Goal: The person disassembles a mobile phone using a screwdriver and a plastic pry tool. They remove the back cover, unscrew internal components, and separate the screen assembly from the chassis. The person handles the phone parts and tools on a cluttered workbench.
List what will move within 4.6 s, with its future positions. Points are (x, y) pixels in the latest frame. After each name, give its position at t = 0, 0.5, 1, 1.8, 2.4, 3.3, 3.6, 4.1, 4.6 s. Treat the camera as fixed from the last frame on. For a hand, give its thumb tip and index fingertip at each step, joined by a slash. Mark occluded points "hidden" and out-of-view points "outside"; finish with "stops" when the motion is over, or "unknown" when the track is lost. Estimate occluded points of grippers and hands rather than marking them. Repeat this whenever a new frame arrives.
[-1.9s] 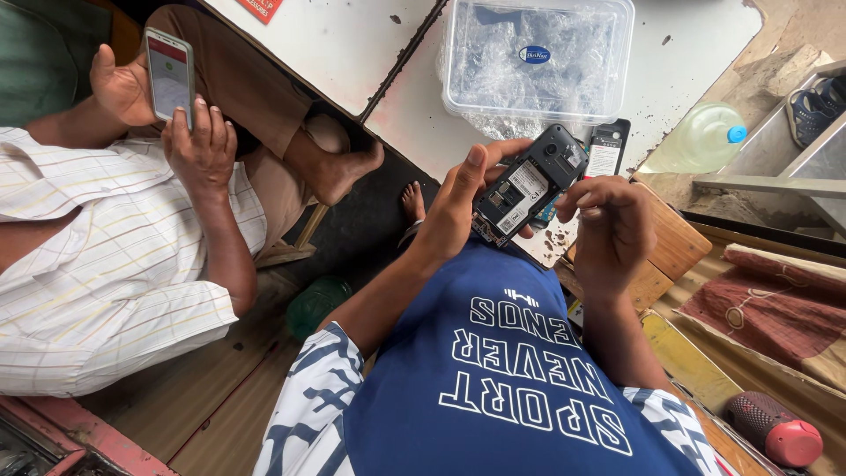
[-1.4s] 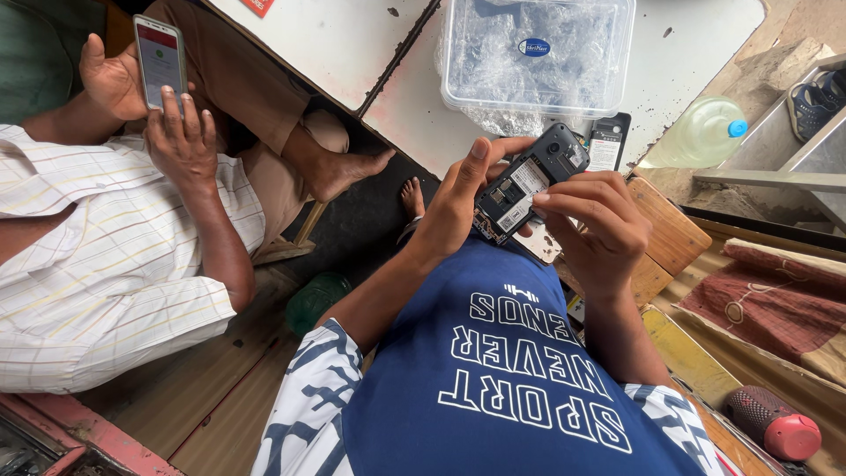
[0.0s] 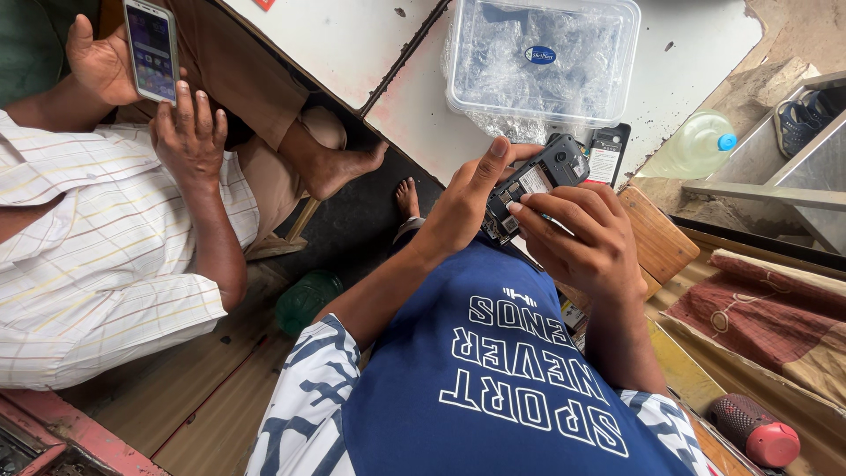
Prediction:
black feature phone with rounded top: (534, 185) (531, 183) (530, 180) (455, 156) (451, 167) (467, 173) (477, 179) stops
red and white phone battery: (603, 164) (603, 164) (603, 164) (603, 164) (584, 181) (566, 216) (480, 221) (477, 214) (479, 211)
left hand: (492, 143)/(542, 151) (495, 144)/(533, 150) (490, 141)/(527, 147) (440, 159)/(448, 125) (428, 159)/(459, 140) (429, 157)/(474, 142) (439, 162)/(480, 148) (444, 163)/(482, 148) (449, 164)/(486, 150)
right hand: (520, 221)/(512, 206) (514, 223)/(502, 202) (508, 233)/(501, 201) (618, 202)/(618, 187) (570, 208)/(594, 154) (566, 234)/(569, 184) (475, 244)/(479, 199) (471, 239)/(474, 195) (472, 237)/(475, 193)

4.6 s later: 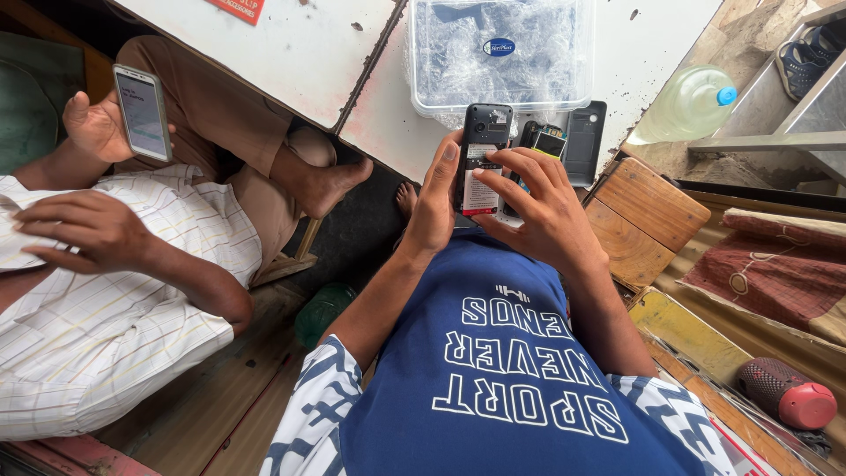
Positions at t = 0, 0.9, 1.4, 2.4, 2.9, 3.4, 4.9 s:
black feature phone with rounded top: (484, 157) (482, 157) (483, 155) (499, 158) (500, 164) (525, 160) (599, 281)
red and white phone battery: (481, 189) (482, 185) (482, 183) (505, 172) hidden hidden hidden
black phone back cover: (584, 143) (584, 143) (584, 143) (584, 143) (633, 129) (578, 165) hidden
left hand: (446, 148)/(482, 129) (444, 146)/(482, 131) (443, 144)/(483, 130) (469, 152)/(497, 127) (504, 172)/(480, 101) (530, 177)/(516, 104) (655, 262)/(661, 266)
right hand: (481, 219)/(477, 173) (477, 222)/(476, 175) (480, 220)/(479, 175) (532, 173)/(564, 127) (595, 154)/(621, 130) (513, 197)/(537, 137) (550, 285)/(607, 277)

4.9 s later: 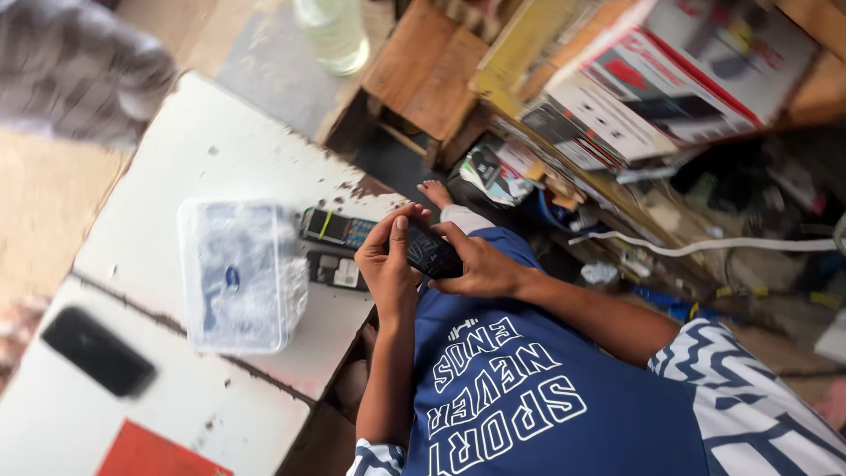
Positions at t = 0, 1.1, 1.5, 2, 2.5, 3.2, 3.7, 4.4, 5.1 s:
black phone chassis with white label: (337, 271) (337, 271) (337, 271) (337, 271) (336, 267) (335, 270) (368, 297) (327, 349) (315, 354)
left hand: (404, 215)/(412, 202) (421, 274)/(440, 266) (431, 282)/(448, 281) (349, 300)/(353, 303) (356, 251)/(309, 290) (357, 267)/(313, 292) (379, 334)/(327, 329) (305, 373)/(291, 371) (292, 366)/(273, 373)
right hand: (435, 286)/(430, 232) (695, 175)/(720, 163) (593, 229)/(587, 230) (341, 230)/(329, 231) (334, 215)/(310, 193) (324, 241)/(285, 210) (370, 282)/(337, 274) (269, 227)/(233, 202) (271, 242)/(248, 227)

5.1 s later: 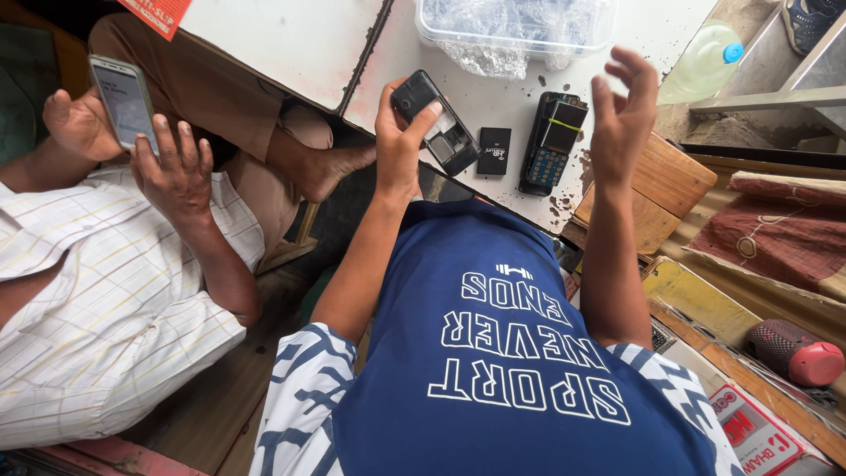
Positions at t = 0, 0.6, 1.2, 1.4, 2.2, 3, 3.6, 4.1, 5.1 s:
black phone chassis with white label: (435, 123) (443, 145) (442, 145) (444, 146) (477, 148) (386, 199) (324, 249) (405, 284) (456, 192)
phone circuit board with screen and yellow band: (556, 145) (558, 148) (586, 131) (582, 130) (585, 115) stops
small dark screwdriver: hidden hidden hidden hidden hidden hidden outside (363, 251) (531, 163)
left hand: (438, 104)/(423, 77) (452, 132)/(432, 97) (451, 133)/(432, 97) (451, 134)/(434, 99) (454, 125)/(464, 98) outside outside (380, 250)/(375, 235) (470, 170)/(481, 146)
right hand: (591, 69)/(614, 39) (535, 159)/(590, 110) (567, 145)/(621, 102) (575, 138)/(617, 101) (492, 168)/(494, 119) (396, 204)/(372, 172) (339, 259)/(316, 229) (423, 284)/(401, 263) (513, 159)/(570, 151)

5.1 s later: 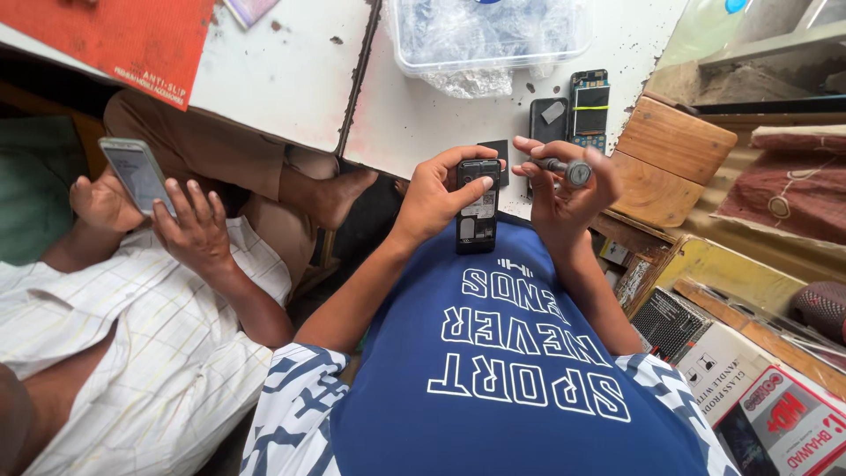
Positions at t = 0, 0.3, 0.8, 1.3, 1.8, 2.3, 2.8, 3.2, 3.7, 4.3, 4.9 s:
black phone chassis with white label: (477, 205) (486, 201) (500, 210) (516, 202) (506, 194) (507, 198) (507, 200) (508, 196) hidden hidden (508, 196)
small dark screwdriver: (555, 167) (569, 149) (569, 159) (557, 160) (550, 137) (548, 149) (554, 145) (577, 132) (558, 193) (567, 183) (627, 148)
black rubber phone keypad: hidden hidden hidden hidden hidden hidden hidden hidden (468, 165) (485, 145) hidden
left hand: (489, 181)/(496, 154) (498, 177)/(505, 150) (512, 185)/(515, 159) (525, 171)/(523, 147) (514, 164)/(511, 141) (511, 170)/(510, 145) (514, 172)/(515, 147) (517, 167)/(516, 145) (543, 163)/(565, 131) (561, 158)/(585, 126) (519, 165)/(525, 139)
right hand: (533, 163)/(597, 151) (540, 157)/(611, 140) (539, 165)/(597, 151) (550, 162)/(576, 155) (559, 138)/(585, 124) (561, 150)/(577, 134) (563, 164)/(585, 144) (604, 131)/(622, 115) (570, 143)/(547, 136) (584, 134)/(558, 126) (622, 116)/(621, 78)

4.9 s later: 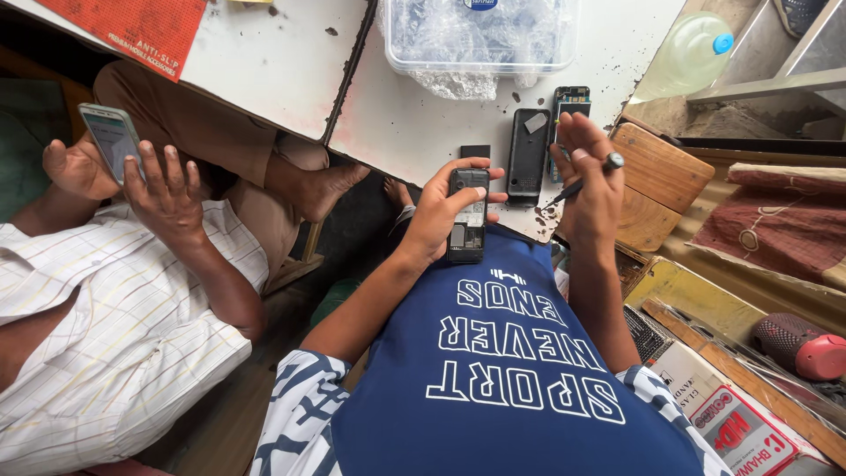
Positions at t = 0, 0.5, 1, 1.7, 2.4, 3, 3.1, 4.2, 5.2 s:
small dark screwdriver: (582, 182) (527, 166) (511, 187) (497, 169) (502, 164) (525, 161) (566, 159) (582, 169) (484, 223)
left hand: (480, 188)/(488, 163) (495, 194)/(501, 168) (496, 195)/(503, 168) (492, 195)/(499, 168) (492, 195)/(500, 167) (492, 194)/(499, 166) (487, 194)/(499, 160) (468, 168)/(492, 151) (454, 167)/(495, 167)
right hand: (579, 152)/(581, 117) (510, 171)/(559, 159) (488, 187)/(528, 183) (498, 193)/(520, 171) (509, 182)/(524, 161) (554, 163)/(568, 146) (577, 152)/(589, 126) (576, 142)/(587, 109) (472, 235)/(503, 219)

